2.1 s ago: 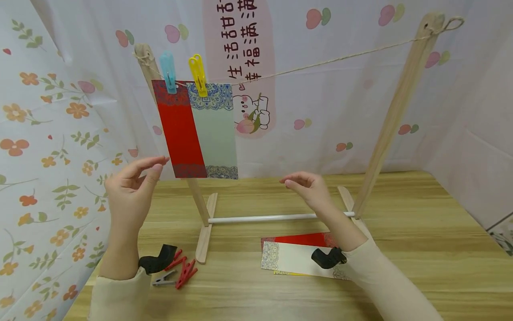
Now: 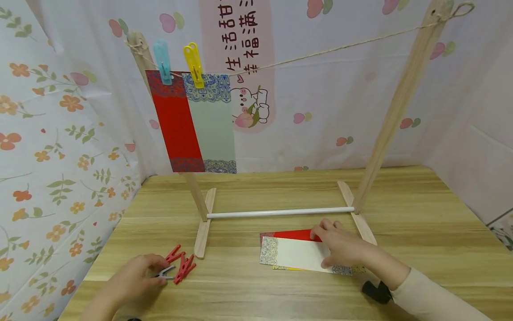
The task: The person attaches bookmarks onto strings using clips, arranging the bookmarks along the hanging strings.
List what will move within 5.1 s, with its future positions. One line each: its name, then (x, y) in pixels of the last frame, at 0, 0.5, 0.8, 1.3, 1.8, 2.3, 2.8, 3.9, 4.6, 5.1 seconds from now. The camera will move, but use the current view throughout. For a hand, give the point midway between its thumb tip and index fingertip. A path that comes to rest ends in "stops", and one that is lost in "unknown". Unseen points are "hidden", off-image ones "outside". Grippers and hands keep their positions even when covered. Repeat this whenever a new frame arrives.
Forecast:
cream bookmark with patterned ends: (305, 256) (307, 253) (307, 254) (309, 253) (305, 246) (294, 229) (288, 208) (275, 180) (266, 163) (257, 156)
gray clothespin: (165, 274) (169, 273) (170, 273) (173, 266) (169, 258) (174, 246) (178, 223) (181, 170) (196, 141) (205, 110)
left hand: (170, 277) (173, 278) (175, 279) (180, 273) (177, 264) (182, 244) (184, 221) (186, 168) (202, 136) (209, 104)
right hand: (319, 258) (321, 259) (321, 260) (323, 247) (321, 241) (315, 231) (308, 216) (294, 192) (284, 178) (276, 172)

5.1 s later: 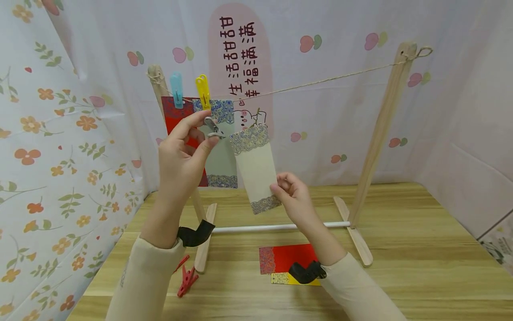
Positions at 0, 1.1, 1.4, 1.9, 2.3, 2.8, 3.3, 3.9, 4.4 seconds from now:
cream bookmark with patterned ends: (256, 169) (255, 152) (255, 149) (256, 147) (255, 143) stops
gray clothespin: (214, 128) (227, 93) (231, 91) (234, 93) (234, 94) (232, 93) (233, 92) (233, 91) (238, 91)
left hand: (216, 124) (231, 86) (233, 84) (238, 89) (237, 89) (235, 87) (237, 87) (241, 88) (246, 87)
right hand: (274, 185) (271, 170) (271, 167) (272, 165) (272, 162) (272, 159) stops

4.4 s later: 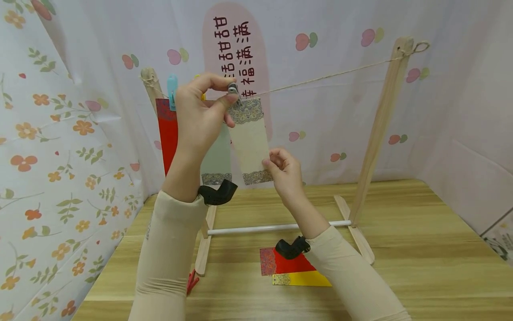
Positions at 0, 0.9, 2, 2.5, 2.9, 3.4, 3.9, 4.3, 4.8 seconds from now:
cream bookmark with patterned ends: (250, 142) (247, 141) (247, 152) stops
left hand: (240, 87) (236, 82) (229, 109) (202, 160) (178, 192) (180, 225) (178, 243) (180, 256) (183, 262)
right hand: (266, 159) (264, 160) (275, 167) (298, 189) (311, 210) (309, 230) (307, 243) (309, 249) (312, 259)

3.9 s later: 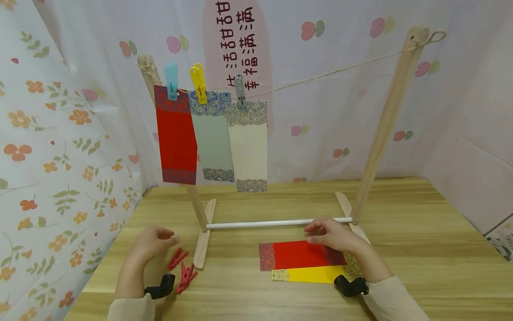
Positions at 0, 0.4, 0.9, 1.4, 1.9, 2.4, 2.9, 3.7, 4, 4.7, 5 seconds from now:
red bookmark with patterned ends: (302, 255) (302, 257) (303, 258) (304, 260) (303, 259) (302, 258) (299, 253) (294, 247) (293, 246) (291, 244) (290, 241)
red clothespin: (178, 259) (177, 260) (178, 260) (178, 259) (180, 252) (181, 250) (180, 246) (183, 239) (188, 237) (209, 232) (214, 230)
left hand: (178, 237) (180, 250) (183, 257) (183, 259) (183, 255) (184, 253) (184, 249) (191, 235) (197, 233) (218, 231) (223, 228)
right hand: (309, 239) (310, 245) (314, 255) (315, 255) (315, 254) (315, 254) (314, 247) (307, 241) stops

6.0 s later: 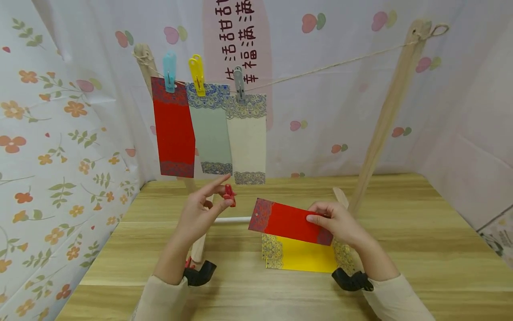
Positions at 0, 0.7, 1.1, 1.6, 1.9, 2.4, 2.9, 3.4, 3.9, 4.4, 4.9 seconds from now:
red bookmark with patterned ends: (291, 223) (298, 199) (299, 184) (299, 161) (296, 152) (294, 141) (292, 131) (288, 127) (288, 125) (284, 128) (285, 130)
red clothespin: (229, 195) (238, 160) (244, 142) (251, 111) (257, 90) (262, 78) (270, 81) stops
left hand: (234, 190) (244, 157) (252, 140) (260, 106) (268, 87) (273, 72) (279, 69) stops
right hand: (309, 221) (316, 201) (317, 189) (317, 169) (313, 161) (312, 153) (310, 144) (306, 140) (303, 138) (301, 141) (300, 144)

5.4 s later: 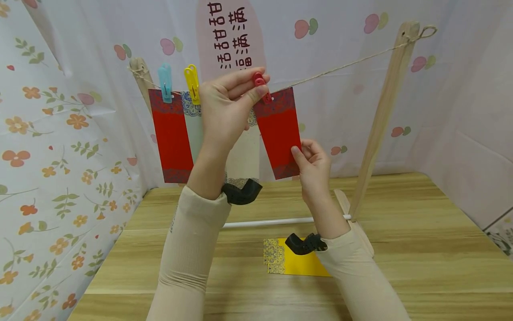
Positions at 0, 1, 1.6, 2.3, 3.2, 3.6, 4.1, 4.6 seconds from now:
red bookmark with patterned ends: (280, 133) (280, 134) (281, 133) (280, 137) (278, 144) stops
red clothespin: (261, 86) (262, 87) (262, 82) (269, 88) stops
left hand: (269, 76) (270, 77) (272, 74) (277, 77) (260, 90) (240, 130) (207, 181) (194, 207)
right hand: (296, 145) (296, 145) (296, 147) (296, 149) (292, 166) (301, 179) (316, 195) (312, 224)

